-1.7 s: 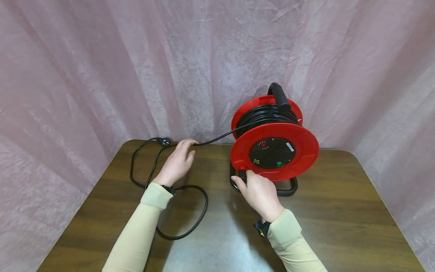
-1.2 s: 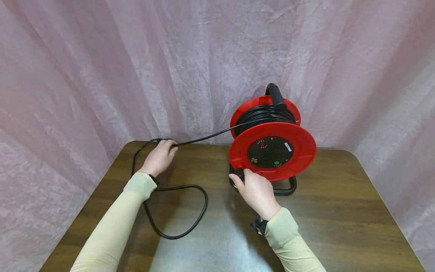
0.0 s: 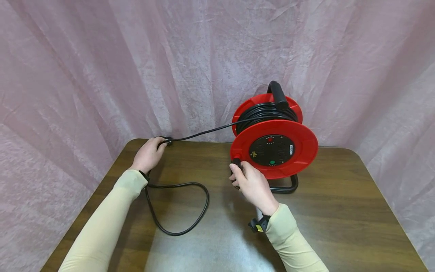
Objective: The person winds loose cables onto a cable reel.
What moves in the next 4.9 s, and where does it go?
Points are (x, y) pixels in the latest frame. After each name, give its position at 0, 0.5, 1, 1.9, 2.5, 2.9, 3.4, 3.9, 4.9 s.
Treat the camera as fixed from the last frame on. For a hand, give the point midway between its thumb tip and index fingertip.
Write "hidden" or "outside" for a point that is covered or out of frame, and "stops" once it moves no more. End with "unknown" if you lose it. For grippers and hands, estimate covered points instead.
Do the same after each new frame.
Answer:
left hand: (165, 143) (168, 141) (172, 144) (178, 145) (182, 145) (184, 148) (179, 152) (180, 155) (179, 150)
right hand: (230, 169) (229, 164) (231, 162) (237, 158) (241, 149) (245, 146) (248, 146) (256, 144) (269, 141)

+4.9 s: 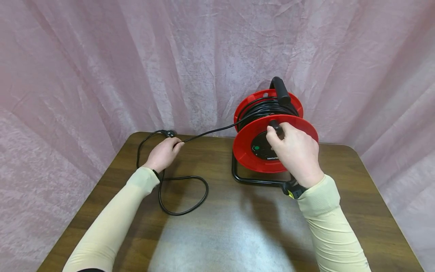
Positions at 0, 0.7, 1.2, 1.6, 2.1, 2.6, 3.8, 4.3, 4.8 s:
left hand: (182, 144) (181, 137) (188, 140) (190, 142) (191, 144) (191, 146) (194, 146) (195, 149) (195, 149)
right hand: (272, 134) (278, 133) (289, 134) (300, 136) (303, 137) (307, 142) (311, 144) (311, 150) (310, 153)

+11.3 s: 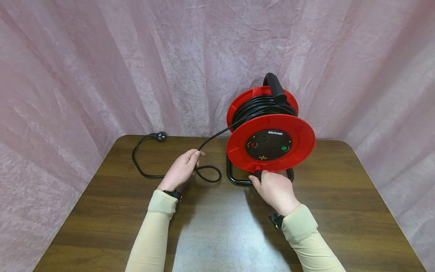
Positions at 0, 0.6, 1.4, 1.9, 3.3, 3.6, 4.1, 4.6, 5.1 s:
black power cable with plug: (194, 167) (193, 167) (193, 166) (192, 165) (191, 169) (190, 170) (189, 172) (187, 173) (186, 174)
left hand: (201, 153) (200, 152) (200, 154) (200, 152) (207, 167) (210, 167) (211, 169) stops
right hand: (256, 181) (251, 182) (247, 181) (243, 179) (233, 173) (231, 170) (230, 167) (229, 162) (229, 158)

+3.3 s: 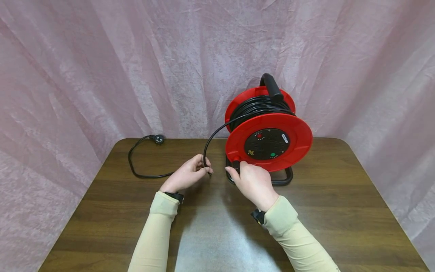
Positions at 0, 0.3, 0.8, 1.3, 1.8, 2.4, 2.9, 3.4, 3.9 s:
black power cable with plug: (192, 170) (191, 171) (189, 173) (188, 174) (186, 175) (185, 175) (183, 174) (182, 173) hidden
right hand: (233, 173) (231, 169) (230, 166) (229, 162) (229, 158) (231, 151) (237, 141) (244, 138) unknown

